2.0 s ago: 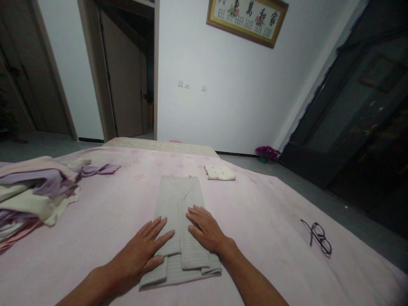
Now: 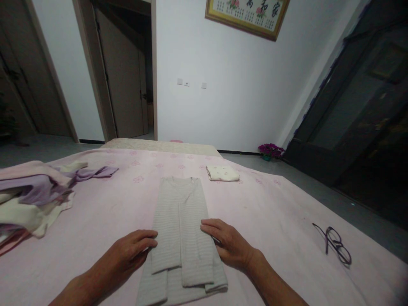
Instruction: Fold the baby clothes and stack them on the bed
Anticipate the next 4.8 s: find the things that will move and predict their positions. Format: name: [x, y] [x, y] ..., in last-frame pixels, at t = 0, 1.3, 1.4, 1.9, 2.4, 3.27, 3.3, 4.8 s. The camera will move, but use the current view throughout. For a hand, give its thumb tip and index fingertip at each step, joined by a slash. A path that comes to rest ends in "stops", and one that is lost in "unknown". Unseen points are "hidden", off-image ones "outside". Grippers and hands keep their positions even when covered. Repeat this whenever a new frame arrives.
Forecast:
light grey ribbed baby shirt: [182, 234] [182, 207] [182, 207] [181, 205] [182, 206] [180, 212] [180, 212] [180, 198]
left hand: [145, 248]/[156, 246] [159, 211]/[156, 219] [159, 212]/[156, 220] [166, 216]/[170, 199] [168, 234]/[172, 208] [154, 230]/[162, 218] [154, 231]/[162, 219] [159, 195]/[156, 186]
right hand: [211, 244]/[201, 228] [207, 207]/[202, 206] [207, 207]/[203, 201] [197, 213]/[195, 197] [194, 223]/[195, 205] [210, 232]/[199, 214] [210, 232]/[199, 214] [200, 191]/[200, 183]

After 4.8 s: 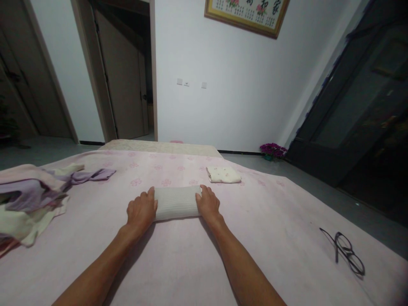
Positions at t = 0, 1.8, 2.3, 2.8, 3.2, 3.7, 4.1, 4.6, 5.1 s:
light grey ribbed baby shirt: [178, 202] [184, 200] [211, 177] [225, 165] [225, 170] stops
left hand: [156, 199]/[153, 189] [171, 218]/[178, 207] [166, 210]/[173, 205] [169, 211]/[175, 208] [168, 213]/[175, 209] [168, 215]/[176, 212] [168, 215]/[176, 215] [168, 215]/[175, 216] [165, 212]/[172, 210]
right hand: [199, 194]/[200, 186] [192, 197]/[192, 195] unknown

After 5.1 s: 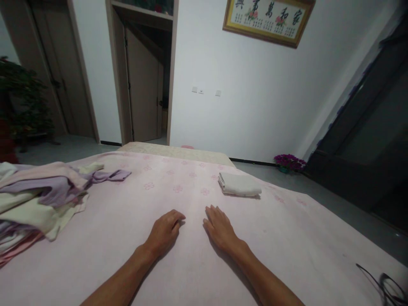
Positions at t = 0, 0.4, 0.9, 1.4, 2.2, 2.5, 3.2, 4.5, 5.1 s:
white baby shirt with pink sleeves: [38, 173] [38, 173] [4, 174] outside [154, 231] [155, 230] [167, 233] [188, 237] [184, 235]
left hand: [177, 221]/[184, 220] [132, 193]/[138, 186] [16, 177]/[12, 175] [24, 136]/[21, 138] [138, 230]/[139, 221] [145, 226]/[147, 216] [145, 244]/[146, 241] [132, 176]/[131, 177] [150, 228]/[137, 237]
right hand: [206, 220]/[207, 208] [204, 226]/[204, 215] [204, 225]/[204, 214] [205, 226]/[204, 214] [213, 218]/[211, 209] [217, 222]/[213, 210] [222, 214]/[217, 207] [244, 183]/[245, 186] [224, 245]/[206, 241]

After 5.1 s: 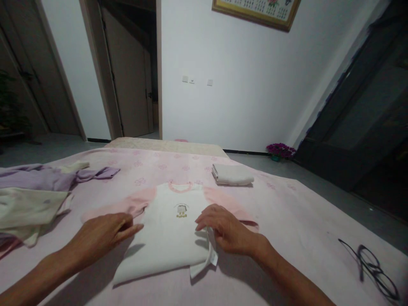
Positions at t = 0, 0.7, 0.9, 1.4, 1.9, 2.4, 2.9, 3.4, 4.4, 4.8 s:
white baby shirt with pink sleeves: [175, 229] [178, 245] [178, 245] [182, 243] [184, 242] [178, 243] [177, 242] [178, 240] [175, 237] [181, 236]
right hand: [217, 235]/[198, 233] [241, 246]/[231, 241] [247, 227]/[242, 211] [258, 206]/[250, 199] [242, 206]/[236, 197] [233, 209]/[235, 199] [232, 209]/[234, 200] [213, 187]/[211, 187] [177, 209]/[181, 195] [218, 210]/[213, 209]

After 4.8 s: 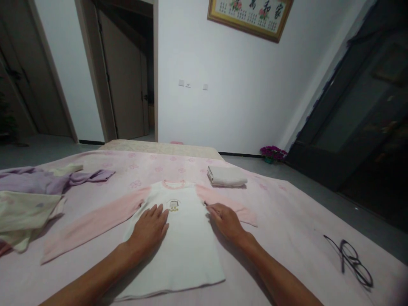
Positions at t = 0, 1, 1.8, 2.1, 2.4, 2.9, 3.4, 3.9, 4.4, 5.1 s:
white baby shirt with pink sleeves: [177, 236] [170, 230] [169, 230] [169, 229] [169, 229] [172, 233] stops
left hand: [167, 224]/[169, 212] [206, 243]/[212, 223] unknown
right hand: [213, 210]/[208, 209] [237, 193]/[235, 190] [254, 210]/[256, 203] [228, 193]/[229, 185] [224, 203]/[227, 194] [228, 203]/[231, 195] [228, 203]/[231, 195] [229, 203]/[231, 196] [229, 203]/[231, 196] [177, 243]/[174, 220]

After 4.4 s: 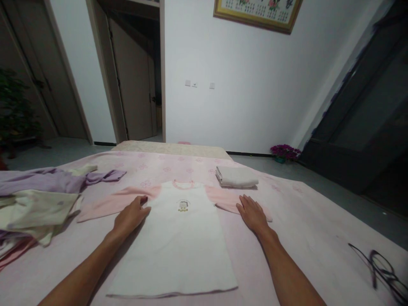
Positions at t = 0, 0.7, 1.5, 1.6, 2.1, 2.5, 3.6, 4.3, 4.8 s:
left hand: [148, 206]/[146, 199] [168, 242]/[172, 221] [159, 264]/[166, 238] [158, 264]/[166, 239] [153, 204]/[156, 203] [155, 204]/[156, 205] [147, 201]/[148, 204] [144, 198]/[142, 202] [112, 202]/[108, 200]
right hand: [239, 206]/[241, 198] [187, 245]/[183, 221] outside outside/[170, 301] [195, 214]/[193, 204] stops

